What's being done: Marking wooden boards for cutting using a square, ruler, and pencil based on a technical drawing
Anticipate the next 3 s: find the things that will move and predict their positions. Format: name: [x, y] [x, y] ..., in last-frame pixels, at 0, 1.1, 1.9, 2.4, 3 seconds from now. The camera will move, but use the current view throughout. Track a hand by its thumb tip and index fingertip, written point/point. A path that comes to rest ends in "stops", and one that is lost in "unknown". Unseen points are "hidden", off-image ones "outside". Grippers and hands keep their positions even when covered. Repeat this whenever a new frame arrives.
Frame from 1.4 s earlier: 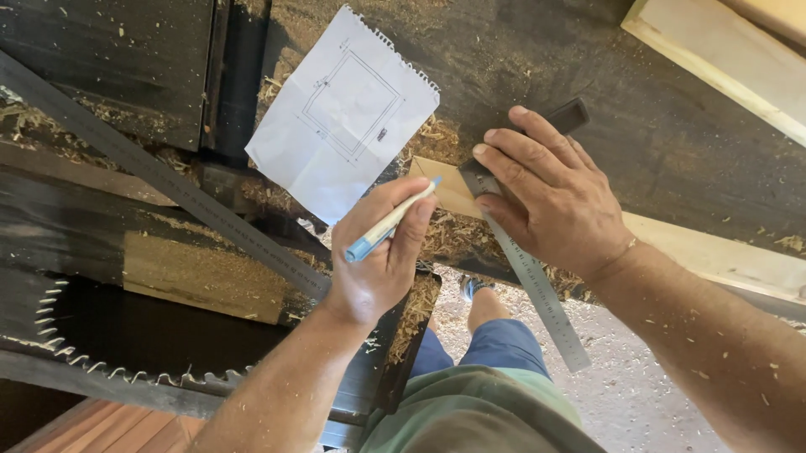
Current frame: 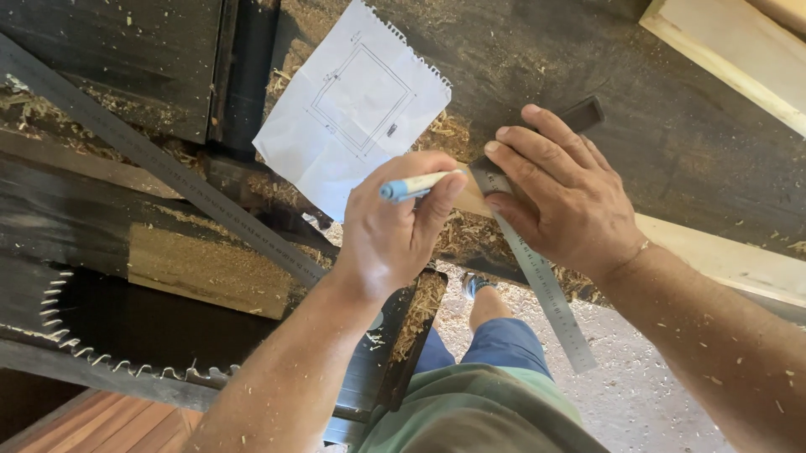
white pen with blue ends: [422, 185] [422, 178] [467, 165] [482, 158] [482, 154]
left hand: [456, 185]/[455, 167] [451, 167]/[450, 139] [489, 158]/[500, 141] [504, 158]/[508, 138] [505, 154]/[514, 133]
right hand: [492, 195]/[491, 146] [489, 197]/[493, 146] [491, 203]/[506, 140] [490, 205]/[528, 147] [485, 239]/[510, 212]

